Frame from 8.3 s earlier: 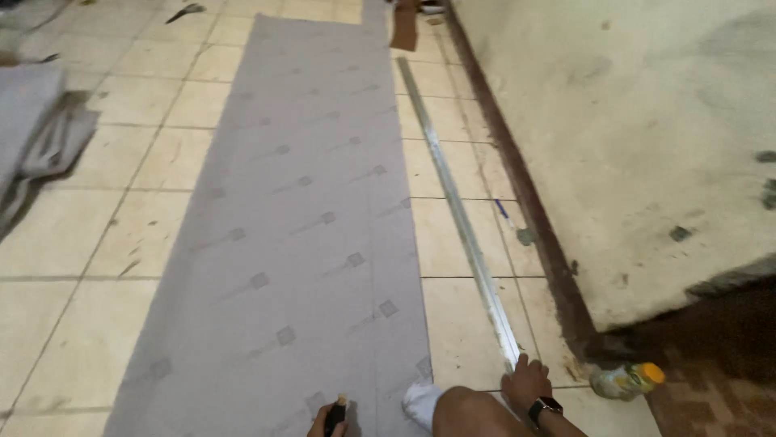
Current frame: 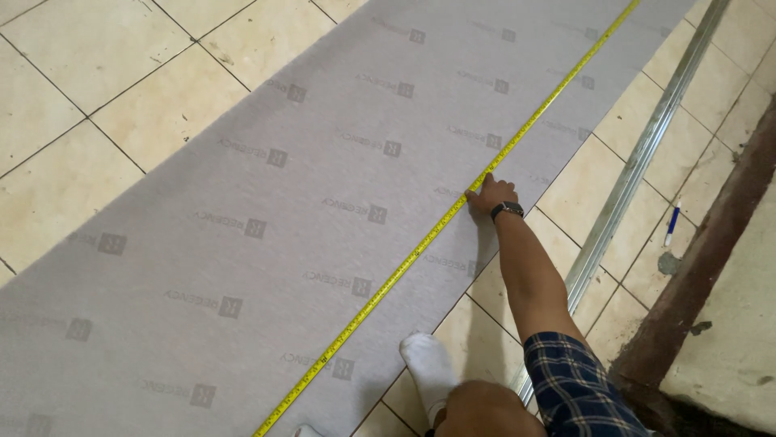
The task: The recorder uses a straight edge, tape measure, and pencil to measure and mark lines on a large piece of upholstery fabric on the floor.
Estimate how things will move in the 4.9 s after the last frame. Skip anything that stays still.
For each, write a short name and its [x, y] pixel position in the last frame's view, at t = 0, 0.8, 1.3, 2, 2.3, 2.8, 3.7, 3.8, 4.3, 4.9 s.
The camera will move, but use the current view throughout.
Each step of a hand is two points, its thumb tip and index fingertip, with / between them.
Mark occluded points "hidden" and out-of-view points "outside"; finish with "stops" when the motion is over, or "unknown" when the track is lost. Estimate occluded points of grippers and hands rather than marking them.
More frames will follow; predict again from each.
yellow tape measure: [443, 223] [444, 223] [442, 223] [379, 293] [375, 302] [382, 308] [364, 318] [359, 317] stops
short dark pencil: hidden hidden hidden hidden hidden hidden [309, 348] [309, 350] [302, 372] [309, 350]
right hand: [465, 194]/[488, 177] [465, 194]/[486, 178] [461, 196]/[482, 177] [449, 209]/[470, 199] [448, 213]/[469, 211] [458, 217]/[480, 203] [309, 350]/[291, 341] [308, 354]/[292, 342] [295, 379]/[292, 371] [306, 357]/[306, 351]

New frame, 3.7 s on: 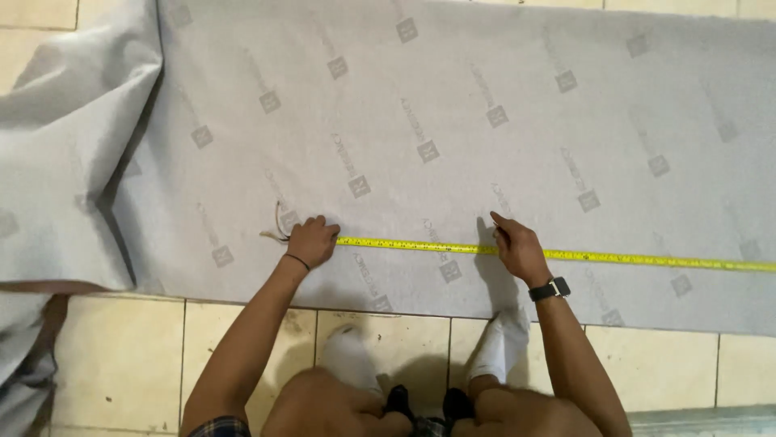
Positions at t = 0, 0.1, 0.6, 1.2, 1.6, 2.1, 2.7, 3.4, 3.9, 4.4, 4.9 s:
short dark pencil: [500, 232] [498, 233] [480, 242] [488, 231] [480, 227] [442, 242] [437, 228] [433, 236] stops
right hand: [497, 233]/[492, 213] [495, 235]/[493, 215] [471, 240]/[474, 233] [482, 233]/[483, 229] [475, 230]/[476, 224] [435, 242]/[434, 237] [431, 232]/[430, 227] [425, 238]/[425, 235] stops

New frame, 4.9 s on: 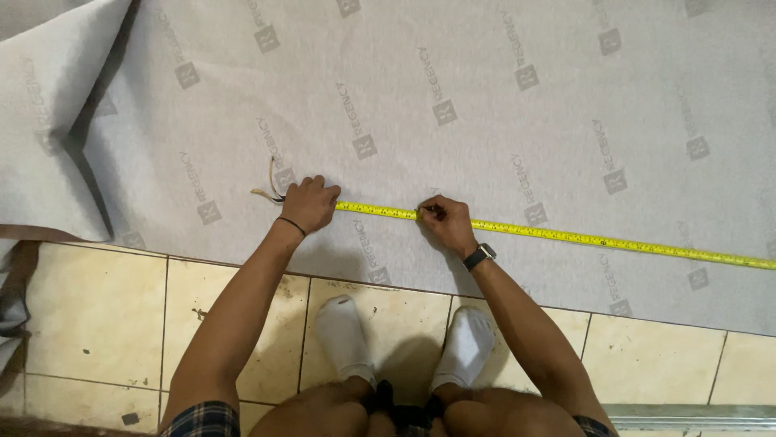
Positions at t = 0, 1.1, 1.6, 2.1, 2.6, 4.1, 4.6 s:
yellow tape measure: [543, 234] [541, 239] [542, 236] [545, 235] [545, 235] [599, 235] [636, 243]
short dark pencil: [430, 210] [431, 213] [431, 212] [430, 210] [429, 209] [577, 259] [593, 240]
left hand: [332, 202]/[334, 199] [331, 202]/[333, 198] [330, 201]/[332, 198] [330, 201]/[332, 197] [328, 201]/[331, 198] [333, 193]/[333, 190] [310, 206]/[306, 202]
right hand: [421, 212]/[421, 208] [422, 211]/[421, 208] [421, 210]/[422, 207] [421, 209]/[421, 206] [420, 208]/[419, 204] [596, 254]/[578, 250] [605, 228]/[596, 236]

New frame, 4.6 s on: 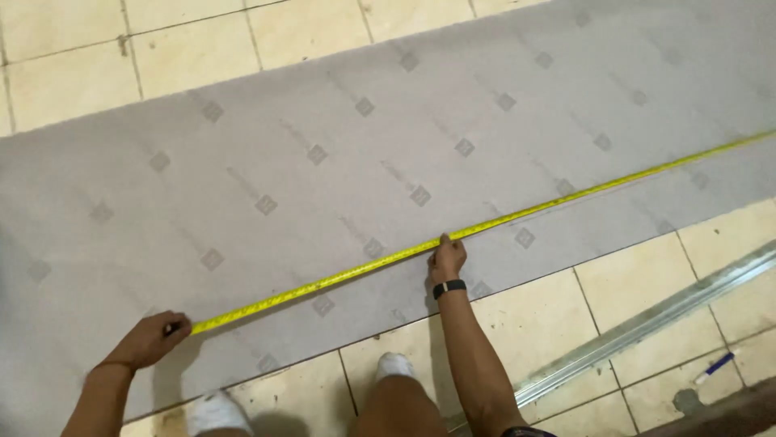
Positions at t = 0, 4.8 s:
yellow tape measure: [467, 232] [380, 120]
short dark pencil: [445, 246] [339, 131]
left hand: [188, 328]/[187, 327] [169, 191]/[168, 192]
right hand: [447, 233]/[444, 242] [339, 120]/[328, 126]

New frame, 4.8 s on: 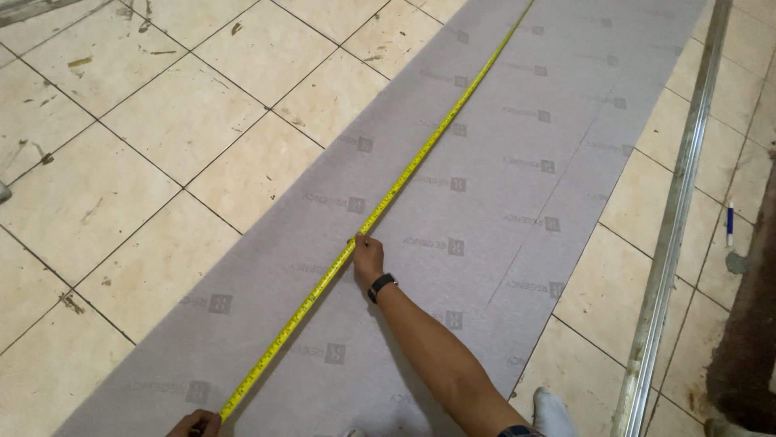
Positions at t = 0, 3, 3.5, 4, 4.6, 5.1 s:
short dark pencil: [363, 242] [374, 220] stops
right hand: [358, 232]/[349, 243] [369, 213]/[367, 222] [369, 215]/[366, 225] stops

